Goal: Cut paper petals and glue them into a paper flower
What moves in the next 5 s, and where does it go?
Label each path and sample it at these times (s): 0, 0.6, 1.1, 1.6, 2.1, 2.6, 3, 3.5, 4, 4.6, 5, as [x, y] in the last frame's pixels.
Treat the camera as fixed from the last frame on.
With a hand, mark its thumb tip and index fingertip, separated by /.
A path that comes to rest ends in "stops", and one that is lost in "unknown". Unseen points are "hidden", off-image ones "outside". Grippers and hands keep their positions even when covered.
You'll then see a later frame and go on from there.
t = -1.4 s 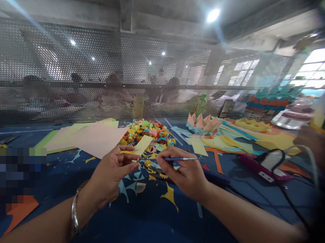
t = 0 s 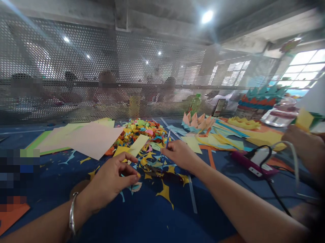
small peach and blue paper flower: [136, 187] [137, 184] [137, 165] [139, 167] [139, 167] [142, 166] [142, 167] [143, 168] [141, 169] stops
left hand: [141, 177]/[139, 163] [137, 181]/[138, 183] [136, 165]/[133, 167] [138, 166]/[135, 169] [138, 166]/[134, 169] [140, 170]/[139, 173] [142, 172]/[139, 171] [141, 168]/[137, 166] [140, 171]/[138, 168] [138, 171]/[141, 173] [137, 172]/[139, 175]
right hand: [163, 150]/[175, 155] [162, 158]/[174, 161] [147, 166]/[150, 170] [143, 171]/[144, 173] [144, 170]/[144, 172] [148, 171]/[145, 172] [147, 168]/[143, 169] [149, 168]/[144, 169] [148, 170]/[143, 170] [148, 172]/[144, 172] [149, 173]/[145, 173]

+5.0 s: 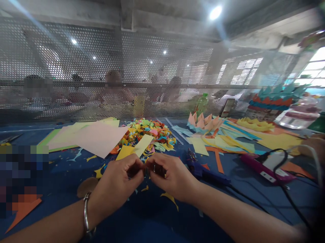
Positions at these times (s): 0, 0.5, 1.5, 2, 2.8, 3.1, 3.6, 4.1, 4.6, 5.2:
small peach and blue paper flower: [146, 170] [145, 170] [142, 177] [146, 165] [146, 165] [147, 165] [145, 168] [144, 170] [146, 164] [147, 165]
left hand: [142, 171]/[144, 174] [142, 172]/[143, 170] [145, 168]/[142, 171] [135, 160]/[137, 160] [138, 169]/[145, 166] [139, 170]/[147, 165] [142, 158]/[140, 158] [146, 165]/[141, 168] [137, 167]/[143, 167] [138, 169]/[146, 167]
right hand: [153, 172]/[149, 173] [152, 172]/[148, 173] [151, 182]/[142, 177] [153, 170]/[147, 166] [154, 169]/[148, 165] [154, 169]/[148, 166] [152, 171]/[145, 167] [151, 178]/[142, 177] [154, 170]/[146, 166] [154, 169]/[146, 165]

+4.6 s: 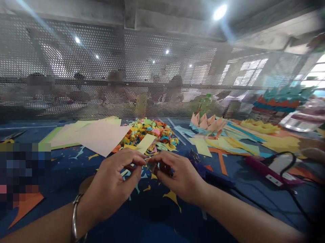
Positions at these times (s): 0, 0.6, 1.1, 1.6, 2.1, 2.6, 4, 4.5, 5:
left hand: [140, 167]/[146, 167] [141, 168]/[149, 167] [142, 169]/[146, 169] [145, 169]/[149, 169] [145, 169]/[148, 172] [144, 172]/[152, 168] [144, 168]/[146, 168] [145, 170]/[148, 167] [146, 173]/[146, 172]

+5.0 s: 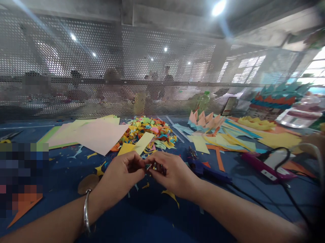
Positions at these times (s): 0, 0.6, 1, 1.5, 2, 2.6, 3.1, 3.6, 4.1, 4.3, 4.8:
left hand: [145, 171]/[145, 170] [145, 165]/[143, 167] [147, 167]/[144, 165] [143, 171]/[143, 169] [144, 173]/[145, 171] [142, 172]/[144, 172] [142, 170]/[140, 171] [143, 171]/[143, 170] [142, 174]/[142, 174] [141, 176]/[141, 178] [143, 175]/[141, 179]
right hand: [152, 170]/[146, 168] [153, 170]/[145, 167] [153, 169]/[145, 166] [152, 173]/[143, 169] [152, 171]/[146, 171] [152, 171]/[146, 172] [152, 170]/[146, 169] [151, 171]/[147, 171] stops

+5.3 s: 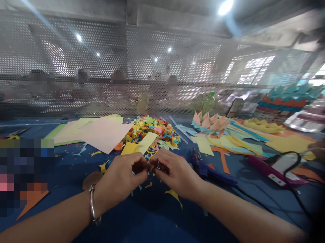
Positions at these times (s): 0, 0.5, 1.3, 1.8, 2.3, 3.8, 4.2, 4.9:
small peach and blue paper flower: [150, 168] [149, 166] [150, 166] [151, 167] [152, 169] [149, 159] [150, 161] [152, 165]
blue hot glue gun: [213, 173] [213, 173] [213, 173] [213, 173] [213, 173] [208, 164] [203, 168] [191, 175]
left hand: [145, 172]/[146, 174] [145, 169]/[147, 173] [146, 169]/[148, 170] [146, 170]/[149, 170] [149, 173]/[149, 174] [147, 160]/[143, 160] [148, 163]/[144, 162] [150, 167]/[147, 166]
right hand: [157, 168]/[153, 170] [156, 166]/[152, 170] [156, 166]/[150, 166] [156, 167]/[154, 170] [156, 168]/[153, 172] [218, 177]/[214, 166] unknown

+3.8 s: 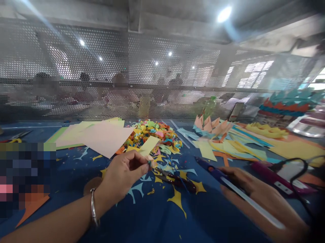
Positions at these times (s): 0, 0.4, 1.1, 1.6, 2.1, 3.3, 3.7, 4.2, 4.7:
small peach and blue paper flower: [152, 165] [153, 167] [155, 171] [155, 171] [156, 171] [156, 172] [156, 172] [155, 171] [151, 163]
blue hot glue gun: [213, 171] [208, 175] [197, 183] [194, 183] [194, 184] [192, 188] [192, 190] [197, 191] [208, 171]
left hand: [150, 166]/[146, 165] [151, 169]/[147, 168] [153, 173]/[150, 172] [153, 173]/[151, 173] [154, 174]/[152, 174] [153, 174]/[151, 175] [154, 174]/[152, 175] [153, 173]/[150, 173] [149, 163]/[144, 164]

